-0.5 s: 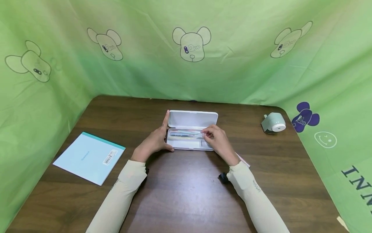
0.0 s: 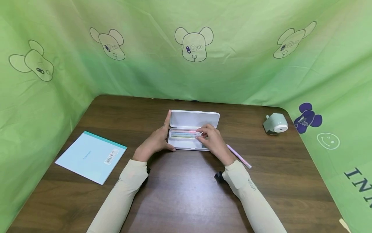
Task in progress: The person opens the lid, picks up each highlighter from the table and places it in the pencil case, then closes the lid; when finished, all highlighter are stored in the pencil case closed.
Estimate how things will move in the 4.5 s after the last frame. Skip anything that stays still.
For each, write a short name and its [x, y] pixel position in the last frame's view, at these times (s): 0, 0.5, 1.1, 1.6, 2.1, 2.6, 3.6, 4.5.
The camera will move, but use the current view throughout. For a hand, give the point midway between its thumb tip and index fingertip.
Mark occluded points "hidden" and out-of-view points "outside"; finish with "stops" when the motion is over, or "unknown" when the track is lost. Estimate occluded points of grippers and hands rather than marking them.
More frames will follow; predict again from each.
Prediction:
pink-purple highlighter: [239, 157] [239, 157] [239, 157] [238, 156] [238, 154] [230, 143] [190, 135] [187, 136]
right hand: [199, 135] [219, 138] [254, 156] [252, 164] [252, 162] [243, 149] [203, 136] [224, 126]

